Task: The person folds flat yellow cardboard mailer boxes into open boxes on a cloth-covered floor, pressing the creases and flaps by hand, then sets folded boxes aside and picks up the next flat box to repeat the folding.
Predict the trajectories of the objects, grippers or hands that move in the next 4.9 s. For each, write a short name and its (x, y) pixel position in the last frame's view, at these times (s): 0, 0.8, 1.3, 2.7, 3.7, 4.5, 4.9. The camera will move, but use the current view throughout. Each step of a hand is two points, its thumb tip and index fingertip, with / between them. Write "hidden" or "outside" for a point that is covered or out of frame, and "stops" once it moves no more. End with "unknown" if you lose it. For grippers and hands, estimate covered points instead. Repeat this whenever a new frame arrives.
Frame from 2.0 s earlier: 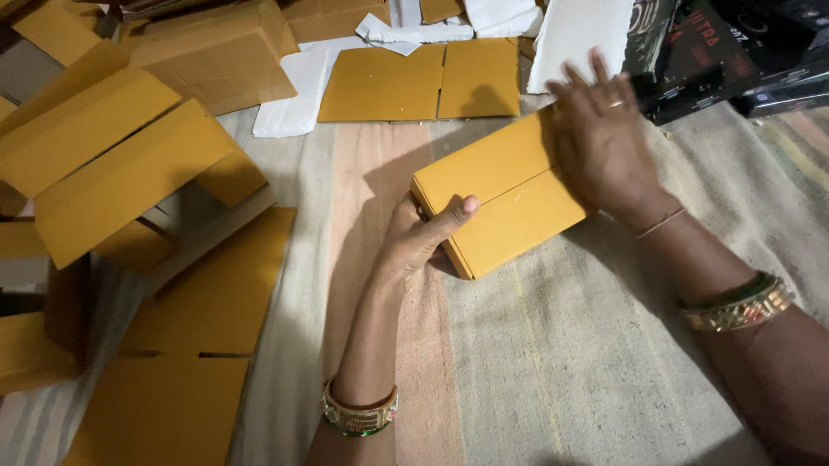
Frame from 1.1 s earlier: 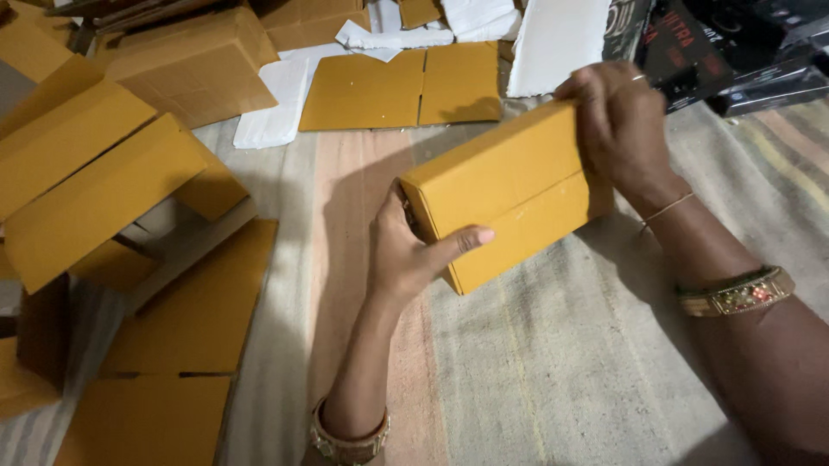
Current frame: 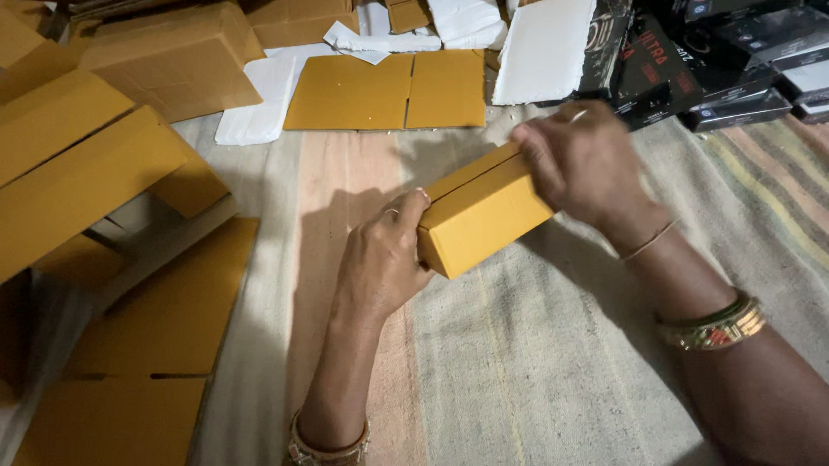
closed yellow cardboard box: (495, 205) (499, 201) (485, 175) (483, 212) (465, 212) (463, 204) (449, 214)
left hand: (437, 252)/(421, 201) (446, 248)/(419, 200) (456, 228)/(439, 205) (429, 223)/(373, 210) (534, 247)/(476, 140) (523, 248)/(442, 153) (538, 232)/(484, 125)
right hand: (515, 126)/(513, 139) (544, 112)/(529, 136) (614, 79)/(616, 41) (542, 140)/(517, 139) (519, 153)/(509, 151) (516, 141)/(506, 138) (504, 144)/(492, 138)

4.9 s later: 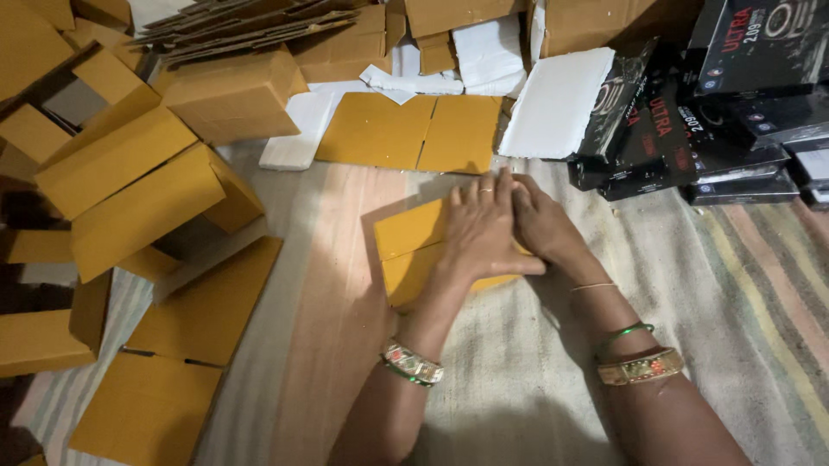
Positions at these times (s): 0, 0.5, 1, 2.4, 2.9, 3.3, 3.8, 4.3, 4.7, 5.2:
closed yellow cardboard box: (456, 246) (458, 242) (457, 247) (477, 249) stops
left hand: (537, 274)/(498, 167) (469, 299)/(410, 198) (537, 287)/(479, 185) (431, 247)/(437, 237) (425, 244)/(428, 234) stops
right hand: (514, 186)/(507, 177) (500, 186)/(507, 177) (514, 192)/(513, 183) (507, 207)/(519, 160) (457, 244)/(460, 195) (522, 201)/(543, 154) (425, 269)/(427, 214) (529, 197)/(549, 165) (444, 254)/(441, 205) (472, 226)/(476, 183)

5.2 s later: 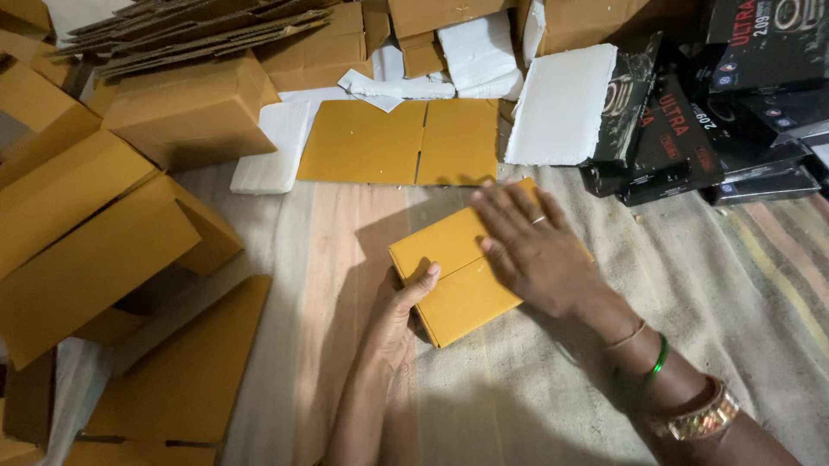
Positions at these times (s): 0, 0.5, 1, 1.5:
closed yellow cardboard box: (490, 261) (485, 257) (472, 248) (462, 250)
left hand: (434, 267)/(423, 252) (441, 270)/(421, 246) (539, 295)/(487, 180) (541, 297)/(476, 181)
right hand: (482, 242)/(479, 193) (544, 183)/(529, 165) (531, 186)/(514, 177) (517, 191)/(507, 188)

